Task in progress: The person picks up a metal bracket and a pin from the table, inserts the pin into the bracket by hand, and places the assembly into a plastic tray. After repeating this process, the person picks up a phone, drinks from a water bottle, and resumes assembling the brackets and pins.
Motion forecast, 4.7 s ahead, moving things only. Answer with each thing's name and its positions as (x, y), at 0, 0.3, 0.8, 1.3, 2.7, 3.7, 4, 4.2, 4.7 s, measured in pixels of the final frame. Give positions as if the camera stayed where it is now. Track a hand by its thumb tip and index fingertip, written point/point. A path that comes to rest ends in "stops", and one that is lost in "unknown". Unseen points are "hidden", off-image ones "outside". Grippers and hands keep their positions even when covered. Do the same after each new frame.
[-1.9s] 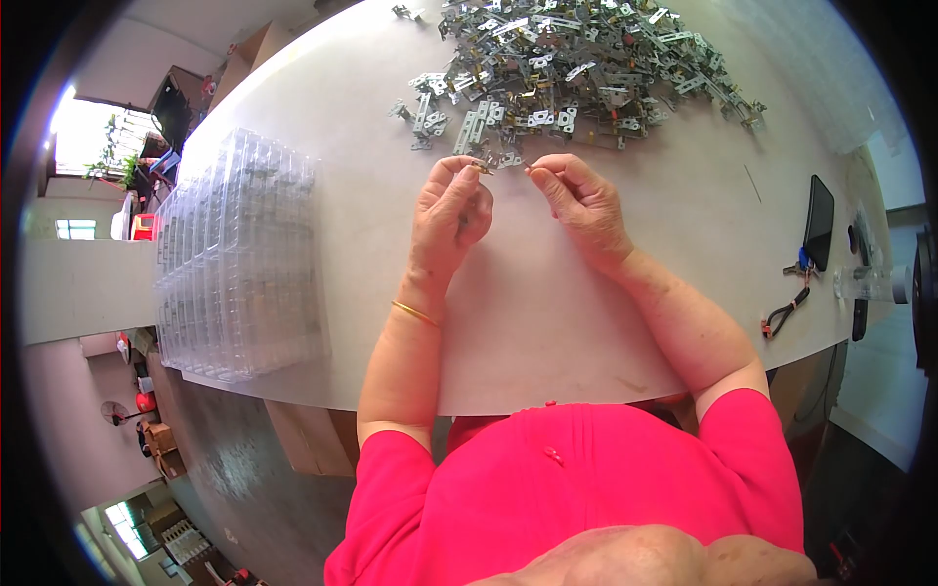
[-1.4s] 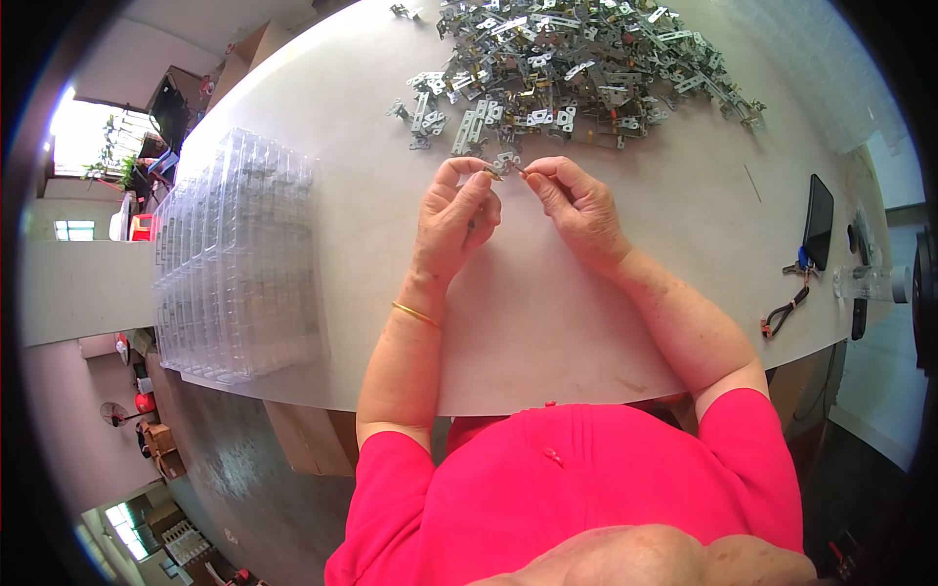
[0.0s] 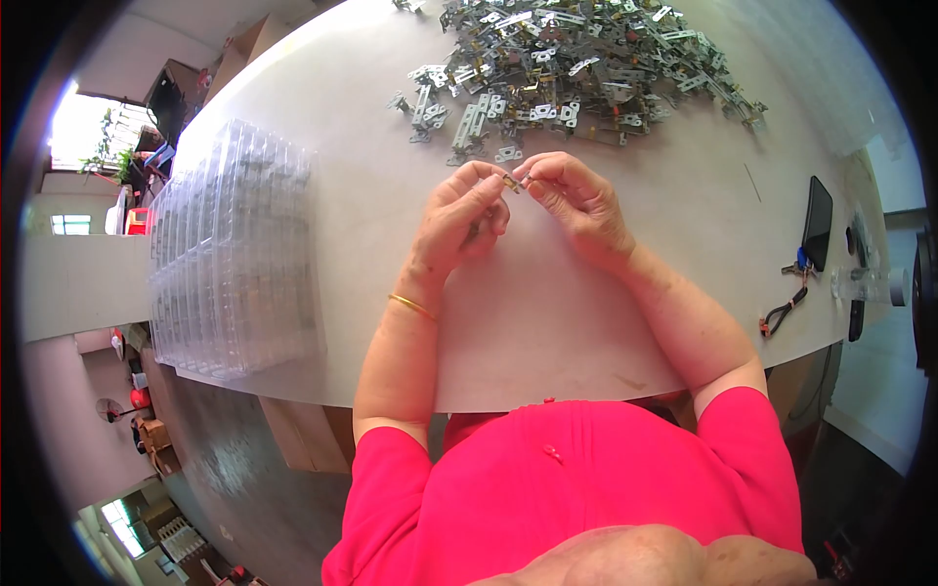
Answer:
slotted metal bracket: (491, 202) (492, 176) (485, 168) (486, 188) (476, 196) (512, 191) (518, 200) (516, 200) (512, 185)
thin metal pin: (522, 182) (539, 159) (534, 161) (515, 175) (521, 170) (514, 175) (512, 181) (512, 181) (521, 172)
left hand: (489, 172)/(506, 180) (452, 163)/(496, 166) (463, 165)/(484, 151) (487, 173)/(495, 185) (478, 168)/(490, 183) (510, 192)/(511, 199) (524, 208)/(522, 206) (522, 213)/(517, 209) (515, 195)/(508, 194)
right hand: (534, 189)/(532, 181) (548, 166)/(541, 159) (546, 162)/(534, 160) (526, 186)/(522, 186) (530, 181)/(527, 183) (542, 173)/(525, 179) (528, 187)/(520, 185) (527, 192)/(520, 188) (532, 183)/(525, 176)

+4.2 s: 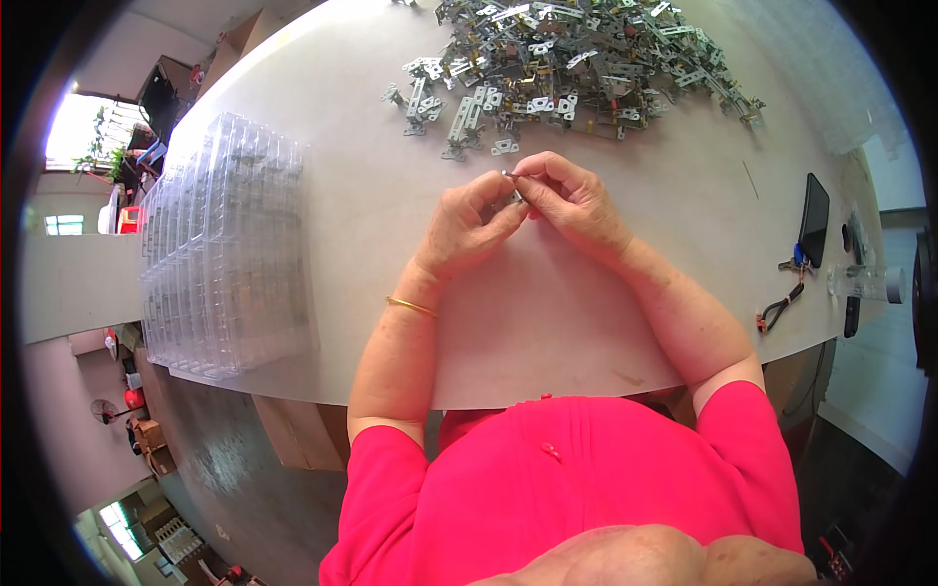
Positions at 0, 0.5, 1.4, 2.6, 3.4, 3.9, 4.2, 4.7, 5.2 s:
slotted metal bracket: (513, 193) (509, 179) (492, 155) (495, 163) (525, 174) (511, 175) (489, 158) (484, 157) (489, 138)
thin metal pin: (509, 174) (518, 165) (514, 163) (516, 169) (541, 143) (546, 145) (544, 150) hidden hidden
left hand: (518, 206)/(514, 203) (512, 188)/(504, 187) (491, 176)/(488, 141) (503, 187)/(497, 149) (513, 199)/(508, 170) (507, 187)/(493, 179) (478, 171)/(462, 165) (476, 161)/(466, 160) (484, 160)/(480, 158)
right hand: (524, 185)/(517, 181) (530, 176)/(522, 169) (531, 177)/(530, 171) (532, 179)/(533, 174) (551, 155)/(547, 148) (556, 156)/(550, 149) (556, 156)/(548, 153) (548, 156)/(546, 146) (541, 156)/(546, 151)

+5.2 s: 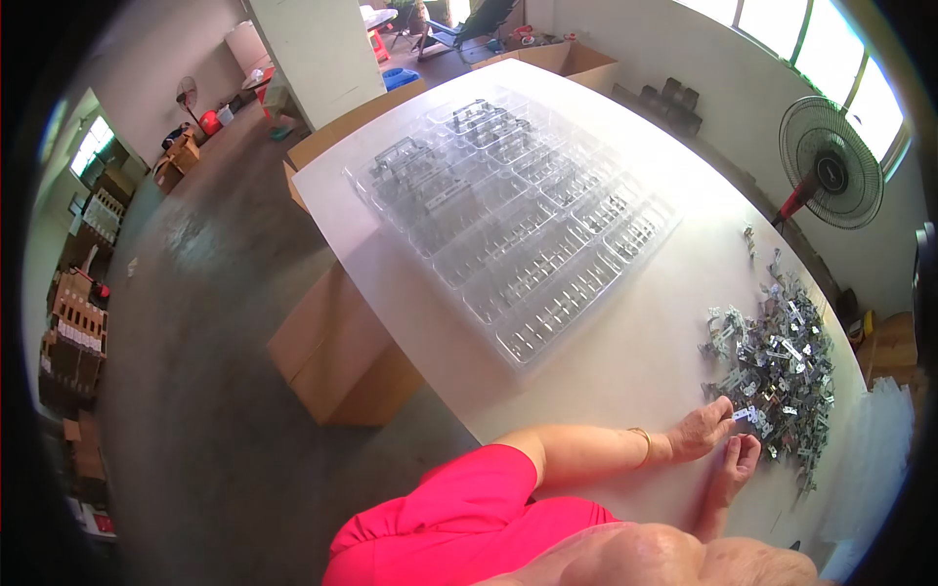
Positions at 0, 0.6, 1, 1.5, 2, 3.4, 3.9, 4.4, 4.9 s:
slotted metal bracket: (742, 415) (740, 411) (740, 410) (741, 410) (741, 409) (594, 112) (536, 120) hidden hidden
left hand: (729, 421)/(726, 416) (729, 417)/(724, 412) (729, 416)/(725, 411) (729, 416)/(724, 411) (729, 415)/(725, 410) (579, 120)/(567, 125) (529, 124)/(518, 120) (525, 129)/(516, 126) (720, 461)/(727, 458)
right hand: (738, 440)/(741, 439) (735, 439)/(736, 442) (734, 439)/(736, 444) (734, 439)/(735, 443) (721, 438)/(725, 440) stops

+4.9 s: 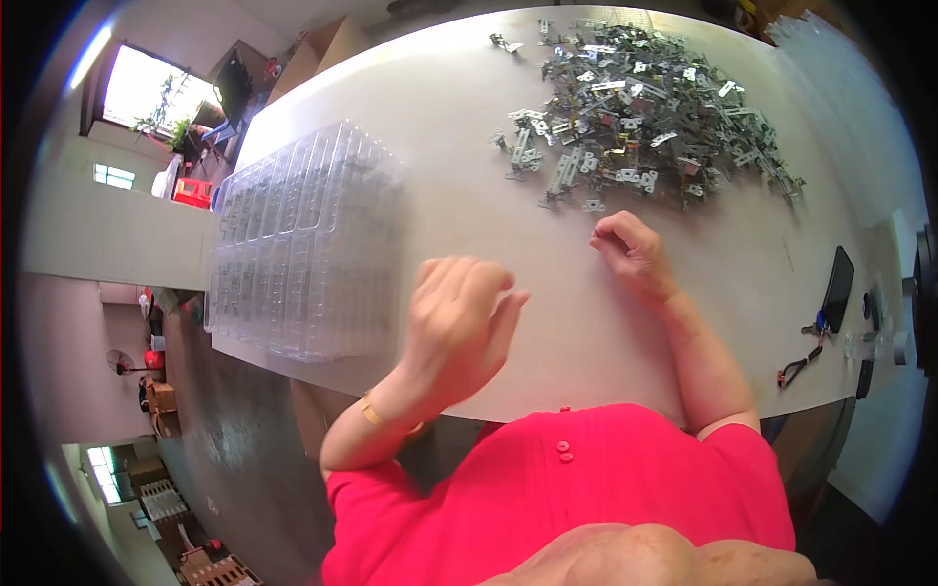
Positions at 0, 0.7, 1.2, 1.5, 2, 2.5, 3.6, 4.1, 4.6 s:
left hand: (514, 296)/(503, 293) (523, 137)/(506, 140) (526, 143)/(513, 146) (526, 148)/(513, 150) (686, 290)/(698, 271) (717, 413)/(722, 364) (523, 168)/(509, 172) (517, 160)/(508, 164) (511, 164)/(504, 165)

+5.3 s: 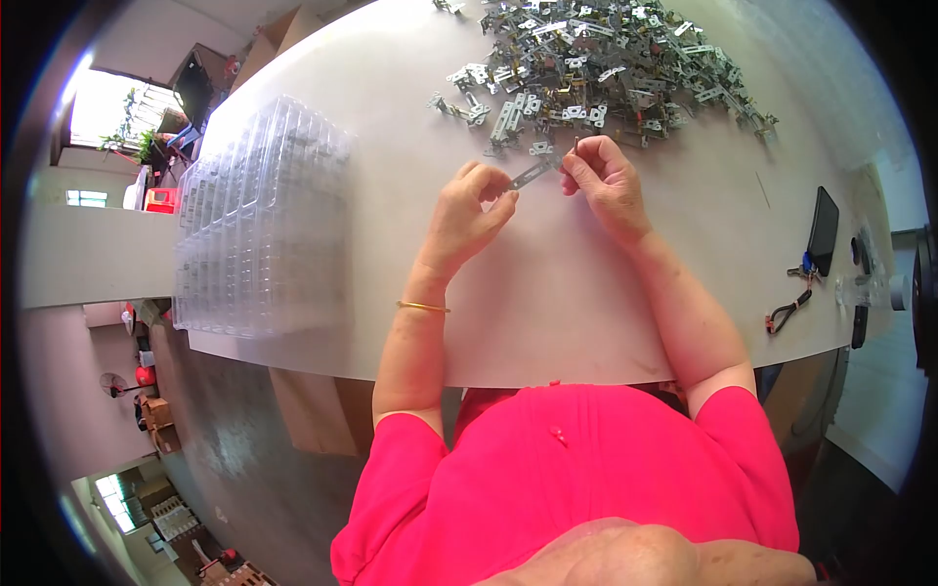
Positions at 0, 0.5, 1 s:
thin metal pin: (575, 146) (553, 164) (528, 178)
slotted metal bracket: (531, 174) (527, 182) (502, 191)
left hand: (516, 197)/(507, 189) (528, 193)/(516, 174) (499, 178)/(513, 185)
right hand: (567, 160)/(571, 158) (550, 176)/(552, 175) (537, 191)/(538, 191)

